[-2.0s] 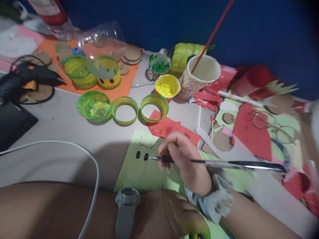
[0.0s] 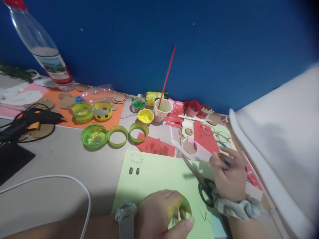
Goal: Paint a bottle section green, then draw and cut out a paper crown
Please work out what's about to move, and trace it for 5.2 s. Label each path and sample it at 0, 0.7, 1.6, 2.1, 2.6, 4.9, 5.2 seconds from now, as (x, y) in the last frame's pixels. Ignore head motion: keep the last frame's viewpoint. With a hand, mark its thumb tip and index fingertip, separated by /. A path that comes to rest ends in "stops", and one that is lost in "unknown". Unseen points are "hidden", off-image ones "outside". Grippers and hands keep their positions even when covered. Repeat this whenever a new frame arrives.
black and clear pen: (221, 160) (210, 148) (212, 152) stops
black-handled scissors: (200, 179) (200, 179) (200, 179) (203, 176) (205, 173) (185, 166) (166, 158)
left hand: (193, 220)/(191, 210) (189, 219)/(187, 218) (189, 216)/(188, 213) (184, 201)/(193, 191) (147, 160)/(184, 162) unknown
right hand: (210, 155)/(215, 148) (220, 155)/(222, 137) (224, 163)/(221, 161) unknown

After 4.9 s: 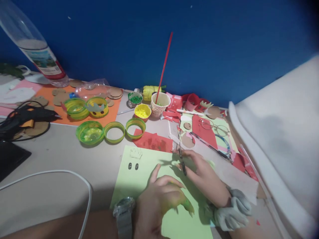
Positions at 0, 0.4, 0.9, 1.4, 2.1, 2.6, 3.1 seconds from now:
black-handled scissors: (181, 159) (162, 152) (154, 155) (152, 155) (195, 148) (216, 132) (213, 121)
light green paper sheet with crown drawing: (163, 189) (161, 189) (158, 190) (158, 187) (177, 185) (171, 188) (171, 187)
right hand: (179, 162)/(178, 154) (165, 157)/(164, 153) (160, 161)/(159, 158) (166, 155)/(162, 153) (196, 149)/(191, 145) (212, 126)/(220, 121) (193, 120)/(197, 117)

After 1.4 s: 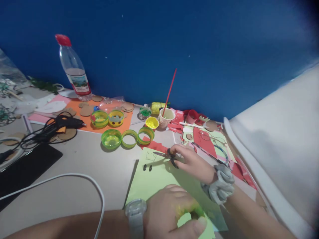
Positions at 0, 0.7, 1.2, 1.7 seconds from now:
black-handled scissors: (167, 156) (190, 151) (202, 138) (204, 131)
light green paper sheet with crown drawing: (169, 188) (186, 187) (180, 191) (180, 189)
left hand: (209, 230)/(202, 225) (163, 166)/(158, 160) (155, 162)/(151, 159) (155, 163)/(151, 158)
right hand: (176, 160)/(172, 158) (201, 154)/(196, 151) (211, 136)/(217, 133) (197, 131)/(199, 129)

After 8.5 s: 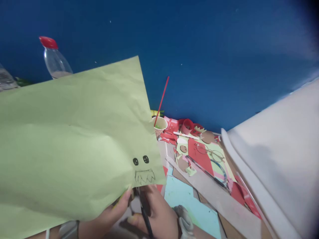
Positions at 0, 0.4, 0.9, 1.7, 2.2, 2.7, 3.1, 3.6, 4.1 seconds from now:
black-handled scissors: (141, 204) (140, 196) (138, 196) (139, 195) (138, 194) (138, 192) (139, 190) stops
light green paper sheet with crown drawing: hidden (75, 145) (77, 141) (79, 139) (81, 139) (82, 138) (83, 137) (86, 135) (88, 134)
right hand: (126, 224)/(126, 188) (129, 226)/(132, 213) (128, 228)/(132, 216) (133, 226)/(135, 215) (131, 226)/(133, 217) (132, 227)/(137, 217) (131, 224)/(136, 216) (129, 214)/(135, 214) (126, 216)/(134, 214)

